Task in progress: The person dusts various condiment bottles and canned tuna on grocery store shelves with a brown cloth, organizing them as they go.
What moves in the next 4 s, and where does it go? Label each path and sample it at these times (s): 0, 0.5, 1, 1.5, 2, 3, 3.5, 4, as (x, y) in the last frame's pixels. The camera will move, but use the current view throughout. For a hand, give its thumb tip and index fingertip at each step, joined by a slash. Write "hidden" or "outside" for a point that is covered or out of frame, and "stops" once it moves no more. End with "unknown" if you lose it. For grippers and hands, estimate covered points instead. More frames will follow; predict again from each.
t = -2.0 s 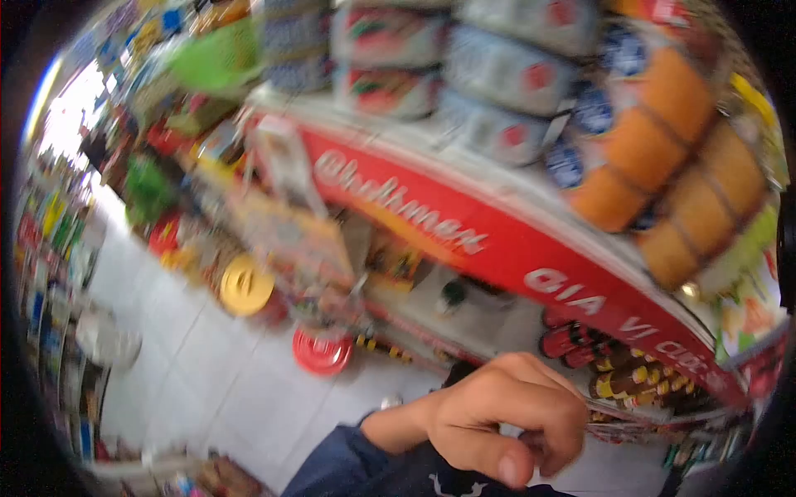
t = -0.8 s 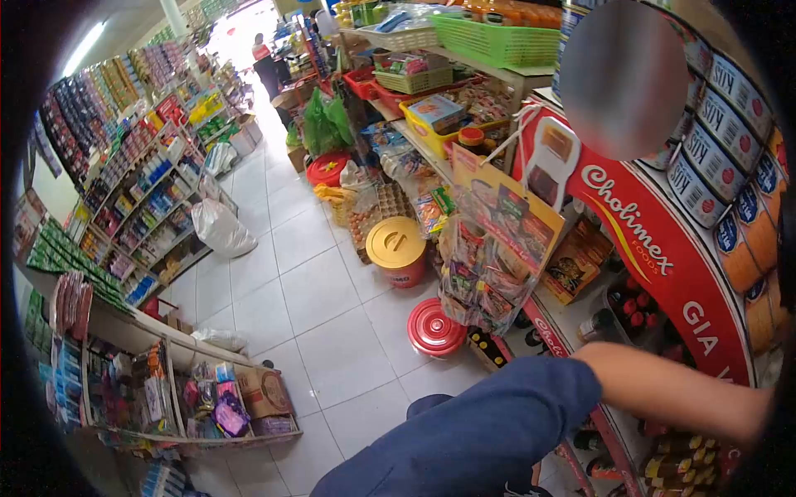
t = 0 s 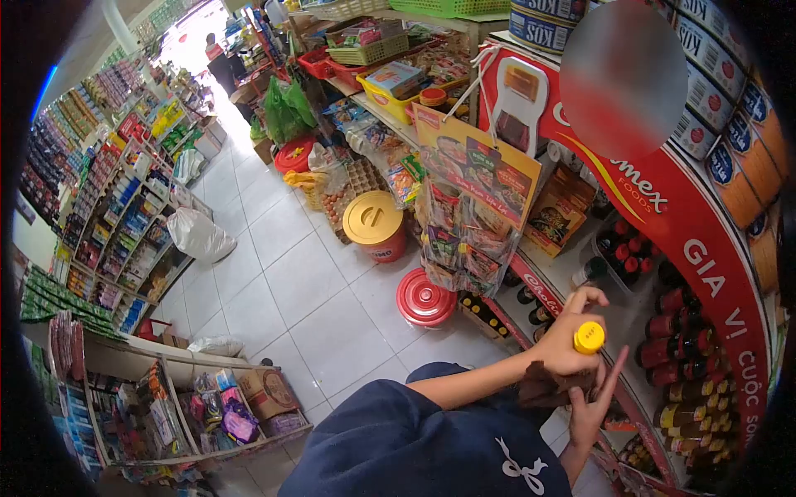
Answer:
yellow-capped oil bottle with green label: (575, 358) (569, 354) (585, 369) (577, 366) (582, 372) (590, 388) (592, 379) (590, 380)
brown cloth: (547, 388) (549, 393) (573, 405) (544, 411) (542, 409) (605, 387) (616, 375) (620, 356)
left hand: (593, 360)/(596, 344) (591, 357)/(588, 335) (602, 369)/(604, 355) (607, 353)/(616, 341) (606, 371)/(622, 347) (572, 356)/(568, 377) (572, 395)/(582, 351) (575, 392)/(578, 375)
right hand: (578, 386)/(612, 346) (579, 380)/(577, 356) (589, 385)/(586, 364) (552, 412)/(569, 368) (561, 409)/(588, 357) (630, 392)/(639, 362) (634, 373)/(638, 351) (646, 349)/(654, 339)

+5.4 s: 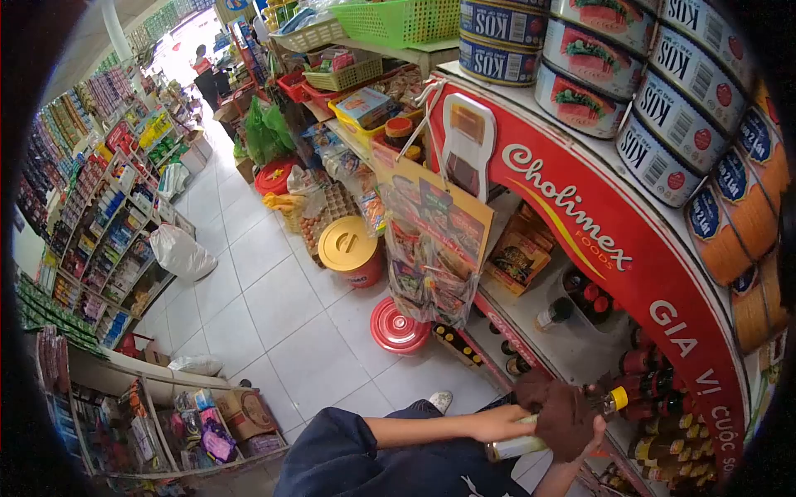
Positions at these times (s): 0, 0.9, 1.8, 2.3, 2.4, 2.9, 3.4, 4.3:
yellow-capped oil bottle with green label: (550, 427) (630, 354) (602, 358) (597, 341) (599, 341) (595, 348) stops
brown cloth: (560, 415) (588, 357) (559, 368) (553, 363) (555, 364) (538, 433) (514, 423) (479, 387)
left hand: (538, 432)/(531, 434) (531, 423)/(531, 400) (520, 446)/(526, 427) (511, 434)/(516, 417) (512, 433)/(516, 417) (523, 454)/(538, 439) (496, 430)/(525, 413) (488, 383)/(482, 388)
right hand: (600, 417)/(594, 387) (602, 350)/(622, 343) (558, 368)/(585, 369) (558, 361)/(580, 360) (560, 366)/(581, 361) (536, 433)/(543, 414) unknown

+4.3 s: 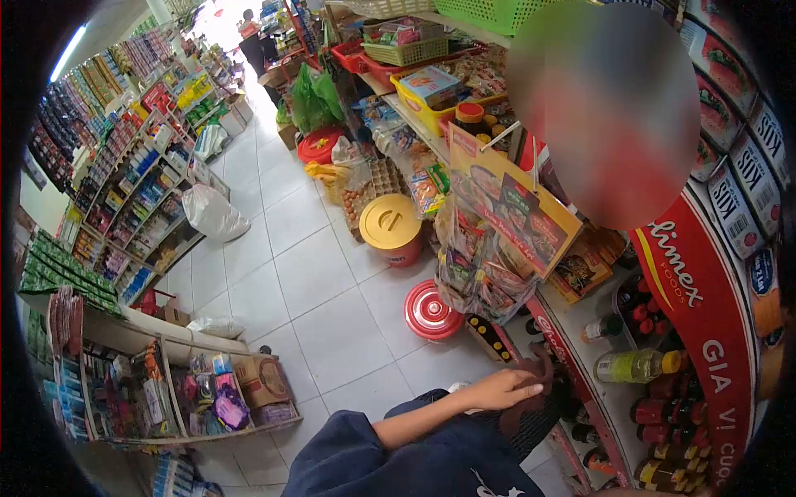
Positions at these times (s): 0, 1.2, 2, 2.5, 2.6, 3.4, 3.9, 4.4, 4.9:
brown cloth: (527, 391) (558, 398) (586, 427) (586, 447) (586, 463) (583, 434) (565, 444) (554, 441) (529, 455)
small green-capped spice jar: hidden (573, 384) (594, 425) (584, 442) (583, 451) (590, 417) (576, 415) (579, 417) (560, 410)
left hand: (539, 389)/(528, 392) (557, 424)/(566, 383) (571, 453)/(590, 426) (577, 453)/(568, 447) (574, 442)/(573, 458) (570, 416)/(571, 426) (569, 417)/(577, 420) (580, 419)/(568, 409) (578, 424)/(575, 401)

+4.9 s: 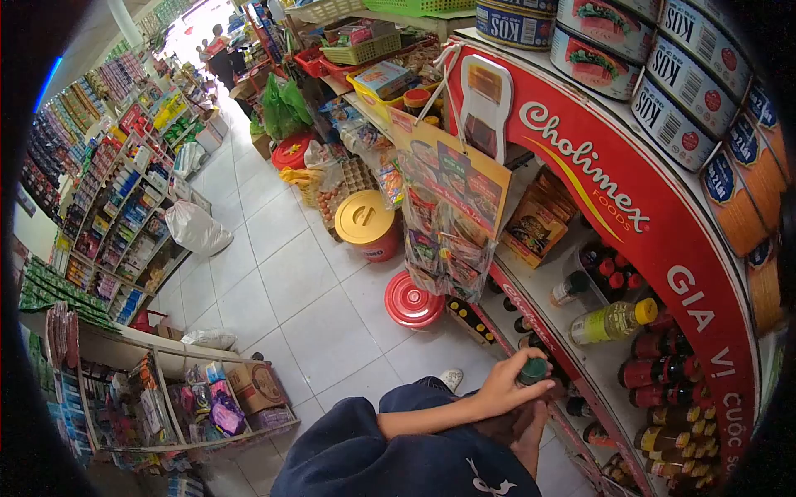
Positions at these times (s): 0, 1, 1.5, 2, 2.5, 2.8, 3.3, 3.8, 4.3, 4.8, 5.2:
brown cloth: (505, 422) (530, 402) (521, 403) (514, 402) (516, 399) (517, 398) (536, 383) (652, 385) (658, 377) (677, 344) (682, 319)
small green-capped spice jar: (532, 373) (538, 278) (548, 272) (548, 272) (548, 272) (548, 272) (548, 272) (548, 272) hidden hidden hidden
left hand: (549, 383)/(543, 359) (549, 293)/(541, 259) (546, 298)/(539, 270) unknown
right hand: (517, 396)/(516, 381) (533, 393)/(541, 385) (535, 390)/(541, 383) (525, 388)/(525, 386) (532, 382)/(528, 385) (533, 381)/(527, 385) (579, 378)/(547, 370) (616, 327)/(618, 313) (583, 349)/(588, 340) (572, 354)/(578, 345) (562, 344)/(569, 338)

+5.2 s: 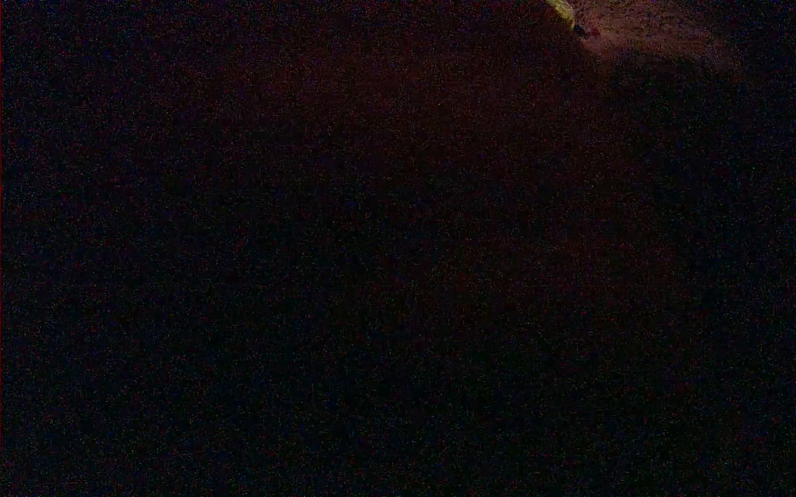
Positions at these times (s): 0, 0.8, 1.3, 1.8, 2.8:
brown cloth: (659, 43) outside hidden hidden hidden
right hand: (490, 115)/(495, 99) (406, 100)/(423, 85) (287, 96)/(323, 78) (155, 123)/(191, 99) (101, 308)/(109, 300)

